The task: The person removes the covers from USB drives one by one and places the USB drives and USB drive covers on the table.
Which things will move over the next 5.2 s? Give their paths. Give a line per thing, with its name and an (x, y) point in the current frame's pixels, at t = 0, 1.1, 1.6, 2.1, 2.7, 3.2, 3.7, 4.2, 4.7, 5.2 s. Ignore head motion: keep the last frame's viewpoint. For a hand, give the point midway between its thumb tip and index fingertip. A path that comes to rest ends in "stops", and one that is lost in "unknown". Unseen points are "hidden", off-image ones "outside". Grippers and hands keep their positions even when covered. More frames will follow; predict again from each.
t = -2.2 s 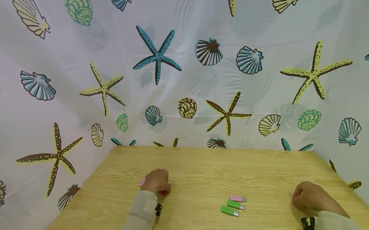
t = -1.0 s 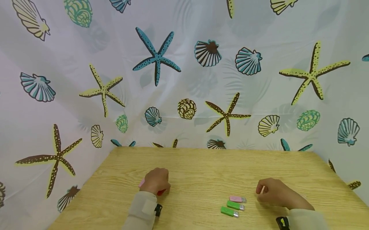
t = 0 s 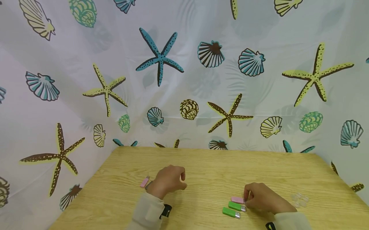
pink USB drive: (238, 200) (231, 195) (225, 203) (222, 209) (221, 209) (220, 209) (221, 211) (222, 212) (223, 215) (223, 216)
clear plastic USB cover: (244, 201) (239, 197) (235, 204) (232, 210) (231, 211) (230, 211) (231, 213) (232, 215) (234, 216) (233, 218)
left hand: (185, 181) (213, 193) (220, 200) (224, 204) (223, 205) (223, 205) (225, 208) (225, 210) (227, 212) (228, 214)
right hand: (244, 198) (235, 195) (232, 202) (230, 208) (227, 211) (226, 210) (226, 210) (227, 211) (227, 212) (227, 215)

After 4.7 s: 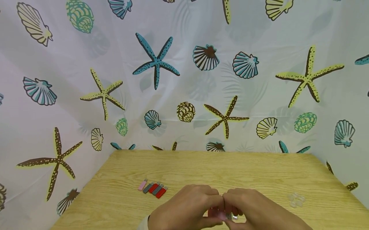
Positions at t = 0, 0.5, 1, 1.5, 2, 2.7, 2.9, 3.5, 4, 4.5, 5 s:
pink USB drive: (219, 215) (218, 217) (219, 217) (218, 218) (218, 219) (216, 217) (217, 216) (215, 204) (214, 204) (207, 198) (193, 191)
clear plastic USB cover: (229, 217) (229, 219) (229, 219) (229, 220) (228, 221) (227, 218) (227, 217) (225, 204) (225, 204) (231, 197) (235, 186)
left hand: (222, 213) (223, 215) (223, 215) (222, 216) (223, 216) (222, 214) (220, 212) (218, 201) (216, 199) (209, 193) (194, 188)
right hand: (222, 213) (223, 215) (223, 216) (223, 217) (222, 218) (225, 215) (225, 213) (221, 203) (221, 202) (228, 195) (233, 185)

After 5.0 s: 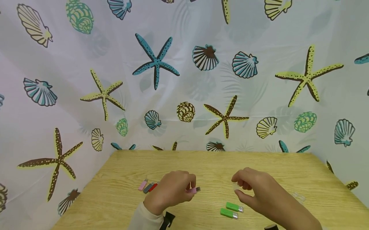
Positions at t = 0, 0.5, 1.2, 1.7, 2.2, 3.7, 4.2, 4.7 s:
pink USB drive: (193, 190) (182, 188) (178, 190) (176, 193) (175, 194) hidden hidden hidden
clear plastic USB cover: (235, 186) (244, 183) (263, 176) (274, 176) (282, 176) (304, 202) (302, 203) (306, 204)
left hand: (195, 188) (181, 186) (178, 187) (176, 189) (174, 190) (172, 189) (173, 188) (185, 187)
right hand: (233, 184) (241, 181) (255, 176) (267, 175) (276, 175) (302, 201) (301, 202) unknown

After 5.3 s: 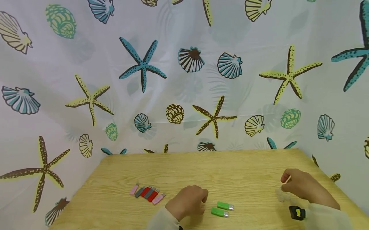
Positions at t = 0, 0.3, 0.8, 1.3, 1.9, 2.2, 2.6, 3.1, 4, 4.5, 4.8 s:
green USB drive: (220, 213) (220, 213) (220, 213) (222, 212) (222, 214) (221, 213) (220, 204) (209, 201) (210, 206) stops
clear plastic USB cover: (226, 215) (226, 215) (226, 215) (226, 214) (227, 215) (226, 214) (226, 206) (216, 201) (218, 206) stops
left hand: (203, 201) (211, 205) (217, 207) (218, 208) (218, 209) (219, 209) (214, 200) (209, 197) (211, 203) stops
right hand: (277, 182) (270, 180) (249, 185) (245, 188) (243, 189) (242, 190) (233, 193) (221, 199) (214, 205) stops

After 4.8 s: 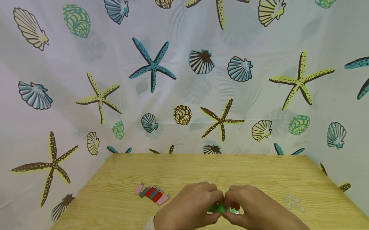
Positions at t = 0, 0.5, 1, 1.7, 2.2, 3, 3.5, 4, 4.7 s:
green USB drive: (217, 208) (216, 209) (216, 211) (217, 217) (215, 210) (215, 207) (209, 200) (194, 187) (176, 196)
clear plastic USB cover: (227, 209) (226, 209) (227, 212) (228, 220) (226, 211) (225, 207) (232, 199) (242, 188) (263, 180)
left hand: (221, 207) (219, 207) (221, 208) (223, 215) (219, 208) (216, 204) (210, 197) (194, 186) (177, 195)
right hand: (222, 208) (222, 208) (223, 210) (223, 216) (220, 209) (222, 205) (228, 197) (238, 186) (257, 178)

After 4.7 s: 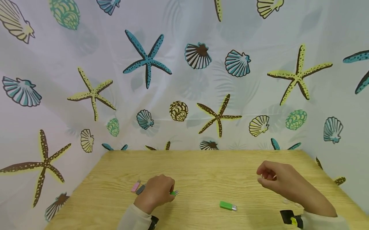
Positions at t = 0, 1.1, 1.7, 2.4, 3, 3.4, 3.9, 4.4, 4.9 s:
green USB drive: (173, 193) (170, 198) (170, 198) (166, 195) (166, 195) hidden hidden hidden hidden
clear plastic USB cover: (260, 176) (270, 186) (274, 194) hidden hidden hidden hidden hidden hidden
left hand: (174, 192) (169, 195) (167, 193) (163, 193) (163, 193) (164, 192) (171, 192) (178, 194) (184, 196)
right hand: (254, 175) (266, 183) (270, 190) (272, 191) (265, 186) (247, 192) (235, 199) (233, 202) (233, 202)

